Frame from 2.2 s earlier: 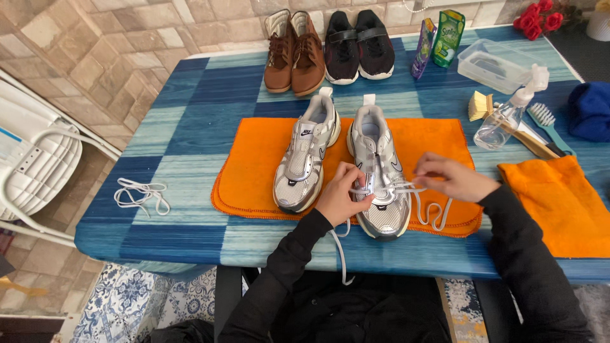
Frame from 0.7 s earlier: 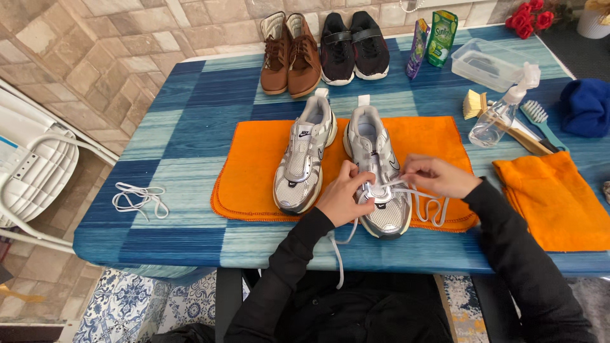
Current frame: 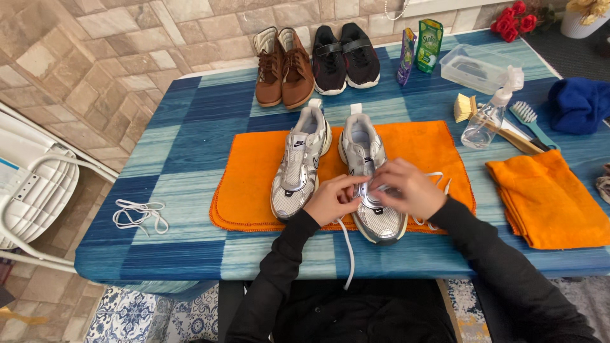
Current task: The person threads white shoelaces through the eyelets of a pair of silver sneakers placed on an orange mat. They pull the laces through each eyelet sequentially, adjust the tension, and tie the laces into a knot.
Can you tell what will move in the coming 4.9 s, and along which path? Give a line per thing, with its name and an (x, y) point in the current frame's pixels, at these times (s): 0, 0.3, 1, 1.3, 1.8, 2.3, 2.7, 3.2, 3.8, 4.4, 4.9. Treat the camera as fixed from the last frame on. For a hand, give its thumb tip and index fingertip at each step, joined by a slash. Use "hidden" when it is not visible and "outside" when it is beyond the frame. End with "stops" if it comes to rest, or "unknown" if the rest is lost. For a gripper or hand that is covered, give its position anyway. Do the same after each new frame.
white shoelace: (381, 195) (370, 198) (402, 191) (385, 190) (373, 198) (390, 188) (371, 197) (391, 190) (367, 197) (379, 193) (380, 191)
right hand: (372, 196)/(372, 189) (369, 200)/(376, 195) (428, 184)/(433, 189) (388, 188)/(385, 178) (380, 196)/(383, 197) (401, 179)/(403, 171) (373, 200)/(380, 195) (402, 183)/(404, 188) (374, 197)/(376, 190) (388, 191)/(393, 195) (379, 200)/(379, 187)

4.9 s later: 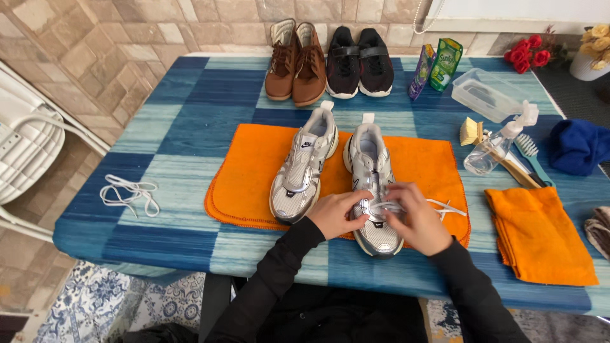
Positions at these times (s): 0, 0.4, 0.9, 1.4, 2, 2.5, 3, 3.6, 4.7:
white shoelace: (386, 206) (439, 207) (438, 205) (438, 205) (452, 218) (459, 208) (444, 192) (438, 199) (434, 205)
silver sneaker: (373, 186) (372, 185) (374, 184) (372, 184) (378, 194) (382, 182) (374, 167) (371, 167) (371, 172)
left hand: (367, 217)/(373, 197) (367, 217)/(375, 197) (369, 217)/(375, 198) (374, 221)/(377, 195) (377, 240)/(381, 218) (376, 228)/(385, 205) (373, 210)/(375, 184) (366, 200)/(373, 182) (363, 204)/(364, 191)
right hand: (384, 214)/(386, 201) (378, 211)/(383, 208) (385, 216)/(390, 216) (374, 214)/(375, 207) (379, 235)/(386, 237) (385, 221)/(387, 221) (372, 199)/(376, 195) (369, 190)/(372, 189) (372, 190)/(375, 189)

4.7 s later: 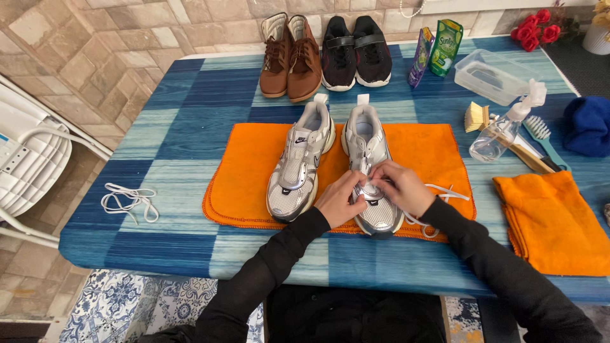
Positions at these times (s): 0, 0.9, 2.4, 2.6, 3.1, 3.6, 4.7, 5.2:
left hand: (364, 199)/(364, 185) (362, 188)/(359, 201) (355, 191)/(354, 194) (356, 192)/(354, 194) (356, 190)/(357, 194) (363, 197)/(362, 199) (352, 190)/(354, 189) (353, 190)/(352, 188)
right hand: (373, 184)/(376, 183) (364, 201)/(369, 201) (372, 195)/(363, 185) stops

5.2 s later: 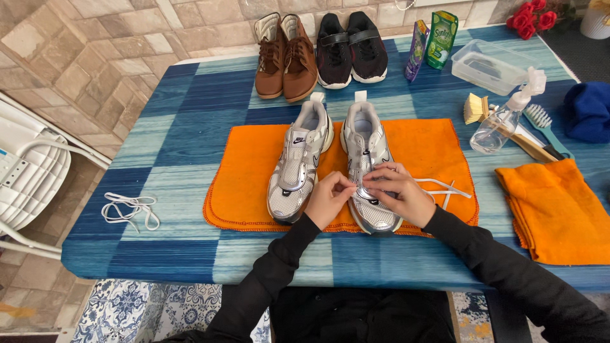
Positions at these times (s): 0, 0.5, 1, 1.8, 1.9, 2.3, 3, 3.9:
white shoelace: (441, 191) (441, 192) (440, 191) (441, 191) (442, 191) (415, 186) (419, 211) (410, 191)
left hand: (353, 189)/(352, 187) (353, 189)/(353, 185) (356, 188)/(349, 182) (355, 193)/(370, 175) (353, 193)/(368, 176) (353, 194)/(367, 178) (357, 194)/(367, 174) (355, 196)/(367, 180)
right hand: (371, 192)/(363, 187) (368, 188)/(364, 186) (366, 188)/(364, 187) (371, 187)/(375, 185) (381, 182)/(381, 180) (438, 162)/(440, 158) (370, 186)/(371, 183) (431, 151)/(433, 148)

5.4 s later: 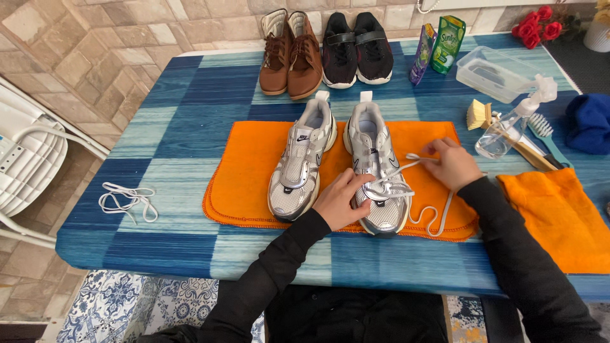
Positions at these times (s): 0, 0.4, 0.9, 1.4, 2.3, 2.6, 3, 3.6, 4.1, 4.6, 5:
white shoelace: (408, 186) (428, 171) (403, 183) (403, 179) (420, 186) (420, 163) (424, 209) (426, 189) (383, 181) (377, 181) (371, 182)
left hand: (368, 203)/(373, 180) (368, 204)/(376, 173) (367, 204)/(376, 176) (368, 204)/(377, 178) (410, 174)/(416, 138) (438, 190)/(435, 183) (428, 185)/(435, 169) (437, 146)/(437, 151) (362, 160)/(367, 171) (359, 156)/(367, 170) (321, 139)/(339, 150)
right hand: (425, 164)/(428, 153) (377, 186)/(378, 181) (409, 164)/(414, 161) (434, 148)/(440, 149) (437, 164)/(426, 159) (450, 192)/(453, 187) (445, 190)/(444, 173) (449, 159)/(445, 156) (348, 146)/(342, 143) (341, 147)/(335, 142) (341, 162)/(333, 148)

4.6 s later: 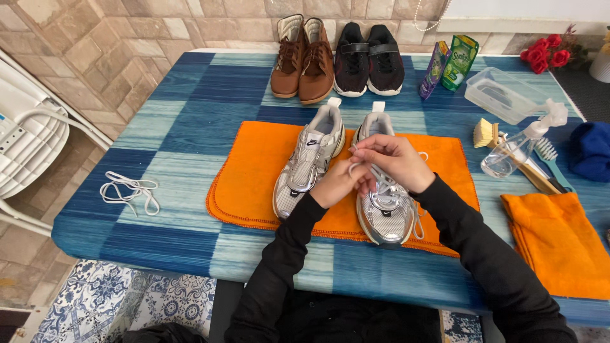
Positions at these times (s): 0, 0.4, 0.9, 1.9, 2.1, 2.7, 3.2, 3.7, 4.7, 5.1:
white shoelace: (389, 191) (383, 192) (318, 195) (325, 192) (335, 192) (371, 195) (305, 197) (293, 202) (258, 194) (269, 194)
silver sneaker: (382, 181) (382, 181) (379, 173) (381, 177) (383, 177) (385, 175) (384, 177) (375, 177) (353, 179) (353, 179)
left hand: (371, 165)/(377, 179) (337, 145)/(353, 157) (231, 156)/(242, 166) (221, 156)/(225, 174) (296, 185)/(296, 186) (367, 195)/(352, 205) (272, 163)/(275, 180) (235, 147)/(252, 149) (167, 159)/(174, 160) (174, 158)/(182, 161)
right hand: (356, 155)/(350, 148) (354, 169)/(347, 154) (365, 221)/(361, 205) (400, 205)/(397, 185) (399, 207)/(396, 187) (401, 197)/(388, 184) (389, 205)/(385, 194) (373, 202)/(370, 198) (282, 215)/(279, 205) (398, 164)/(394, 168)

